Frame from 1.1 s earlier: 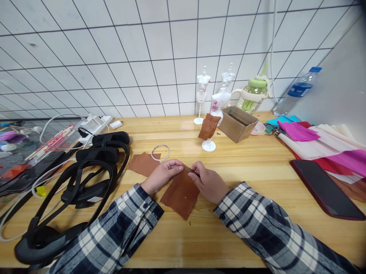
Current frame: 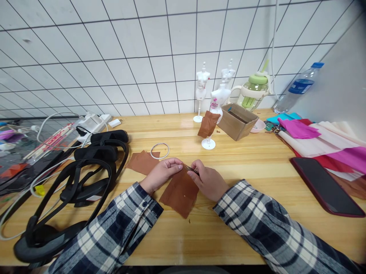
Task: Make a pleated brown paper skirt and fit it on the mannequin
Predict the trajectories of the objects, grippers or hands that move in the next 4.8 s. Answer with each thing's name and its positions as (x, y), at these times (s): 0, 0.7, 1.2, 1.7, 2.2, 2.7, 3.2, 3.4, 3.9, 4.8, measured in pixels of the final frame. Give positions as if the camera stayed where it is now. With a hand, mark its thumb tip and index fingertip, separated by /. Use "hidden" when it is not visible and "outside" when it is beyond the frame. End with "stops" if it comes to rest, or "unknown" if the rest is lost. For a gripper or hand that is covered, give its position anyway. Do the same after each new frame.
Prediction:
brown paper sheet with folded edge: (181, 192) (180, 197) (180, 198) (180, 199) (184, 197) (182, 196) (181, 177) (171, 167) (172, 165) (173, 168)
black thread snips: (193, 170) (193, 172) (193, 173) (194, 173) (200, 163) (208, 162) (213, 161) (216, 160) (222, 159) (222, 159)
thin brown paper trimming: hidden hidden hidden hidden hidden (200, 170) (200, 170) (200, 170) (193, 173) hidden
left hand: (184, 167)/(183, 167) (187, 171)/(186, 170) (187, 171)/(187, 171) (188, 172)/(188, 172) (188, 172)/(187, 172) (187, 171)/(185, 171) (174, 157)/(173, 157) (164, 150)/(163, 150) (164, 150)/(164, 150) (166, 150)/(166, 151)
right hand: (189, 171)/(192, 171) (189, 172)/(192, 171) (189, 173)/(192, 172) (189, 173)/(192, 173) (196, 165)/(197, 163) (210, 165)/(199, 160) (207, 165)/(204, 162) (206, 167)/(206, 170) (198, 171)/(196, 175) (195, 169)/(195, 172)

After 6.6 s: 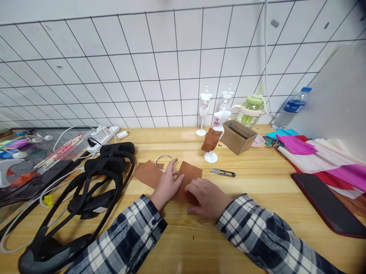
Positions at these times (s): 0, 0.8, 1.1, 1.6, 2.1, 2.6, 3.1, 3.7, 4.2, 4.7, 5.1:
brown paper sheet with folded edge: (188, 181) (191, 174) (191, 174) (192, 189) (199, 208) (196, 207) (194, 203) stops
left hand: (183, 175)/(178, 160) (188, 188)/(187, 191) (190, 194)/(189, 187) (182, 174)/(181, 167) (188, 184)/(186, 180) (185, 183)/(187, 185) (184, 181)/(190, 182) (181, 183)/(188, 184) (182, 186)/(188, 185) (170, 171)/(172, 167) (165, 170)/(166, 170)
right hand: (188, 207)/(189, 194) (197, 188)/(199, 187) (198, 186)/(199, 187) (199, 178)/(196, 173) (201, 182)/(201, 182) (202, 183)/(198, 182) (202, 181)/(199, 183) (207, 181)/(202, 183) (205, 185)/(194, 182) (213, 178)/(202, 176) (212, 177)/(202, 175)

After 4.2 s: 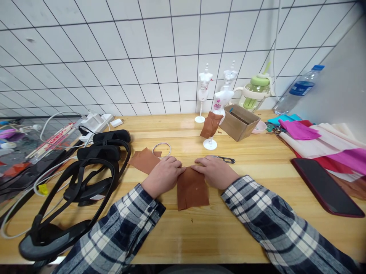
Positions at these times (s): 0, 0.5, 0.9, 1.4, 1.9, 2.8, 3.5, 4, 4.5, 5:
thin white tape roll: (162, 150) (163, 150) (162, 151) (179, 156) (183, 161) (149, 144) (162, 151) stops
strip of double-sided tape: hidden hidden hidden hidden hidden (202, 165) (194, 166) (193, 156) (197, 159) (202, 165)
left hand: (180, 173)/(186, 172) (167, 159)/(169, 155) (163, 158)/(163, 158) (186, 171)/(189, 166) (187, 174)/(193, 167) (155, 147)/(157, 152) (188, 170)/(188, 171) (190, 171)/(196, 163) (181, 169)/(199, 162) (196, 181)/(203, 170)
right hand: (204, 172)/(192, 169) (212, 165)/(201, 163) (210, 164)/(200, 162) (191, 170)/(192, 158) (196, 167)/(199, 168) (210, 165)/(214, 166) (202, 161)/(207, 158) (205, 163)/(203, 153) (202, 166)/(199, 166) (208, 160)/(208, 163)

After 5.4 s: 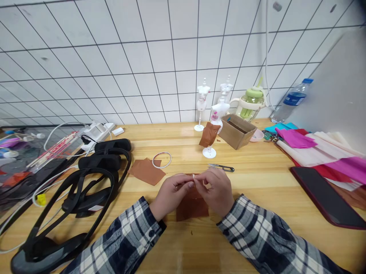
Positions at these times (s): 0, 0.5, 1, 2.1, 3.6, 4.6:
strip of double-sided tape: (193, 177) (188, 167) (188, 180) (190, 177) (187, 180) hidden
white tape backing strip: hidden hidden hidden hidden (199, 172) (264, 130)
left hand: (194, 183)/(199, 182) (186, 180)/(189, 180) (186, 180)/(191, 184) (189, 182)/(197, 181) (184, 181)/(186, 187) (167, 166)/(172, 165)
right hand: (197, 178)/(198, 181) (193, 181)/(187, 181) (194, 182)/(186, 176) (194, 183)/(190, 180) (206, 165)/(209, 168) (270, 130)/(273, 129)

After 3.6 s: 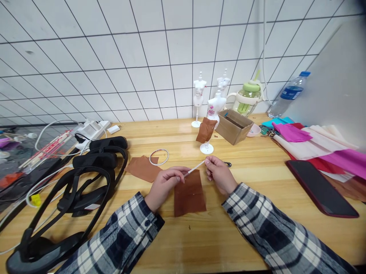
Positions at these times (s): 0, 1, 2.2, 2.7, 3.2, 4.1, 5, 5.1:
black thread snips: (228, 164) (228, 164) (228, 164) (228, 164) (228, 164) (228, 164) (228, 164) (214, 163)
white tape backing strip: (196, 167) (260, 124) hidden hidden hidden hidden hidden hidden
left hand: (181, 177)/(183, 183) (164, 163)/(168, 161) (181, 174)/(183, 177) (180, 175)/(181, 182) (167, 163)/(170, 167) (186, 174)/(185, 179) (185, 174)/(186, 176) (184, 172)/(185, 174)
right hand: (203, 161)/(206, 163) (267, 124)/(269, 123) (184, 180)/(181, 177) (182, 186)/(186, 189) (207, 167)/(207, 169) (203, 168)/(201, 170) (207, 164)/(203, 158) (213, 161)/(213, 157)

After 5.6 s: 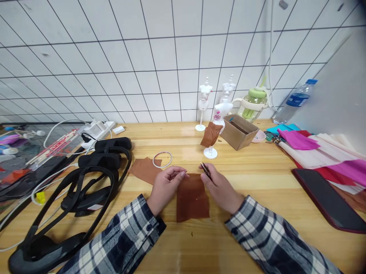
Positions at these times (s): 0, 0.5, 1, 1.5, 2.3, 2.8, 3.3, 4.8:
black thread snips: (206, 170) (194, 177) (195, 179) (198, 176) (220, 170) (220, 170) (230, 168) (230, 168)
left hand: (187, 173)/(185, 173) (188, 175)/(188, 174) (189, 177)/(190, 177) (189, 176)/(189, 176) (172, 162)/(190, 164) (175, 163)/(192, 167) (176, 164)/(192, 168) (187, 174)/(185, 166)
right hand: (204, 173)/(201, 171) (196, 181)/(194, 187) (195, 182)/(193, 189) (198, 178)/(197, 182) (216, 173)/(214, 169) (210, 169)/(208, 171) (204, 174)/(200, 173) (203, 182)/(202, 180)

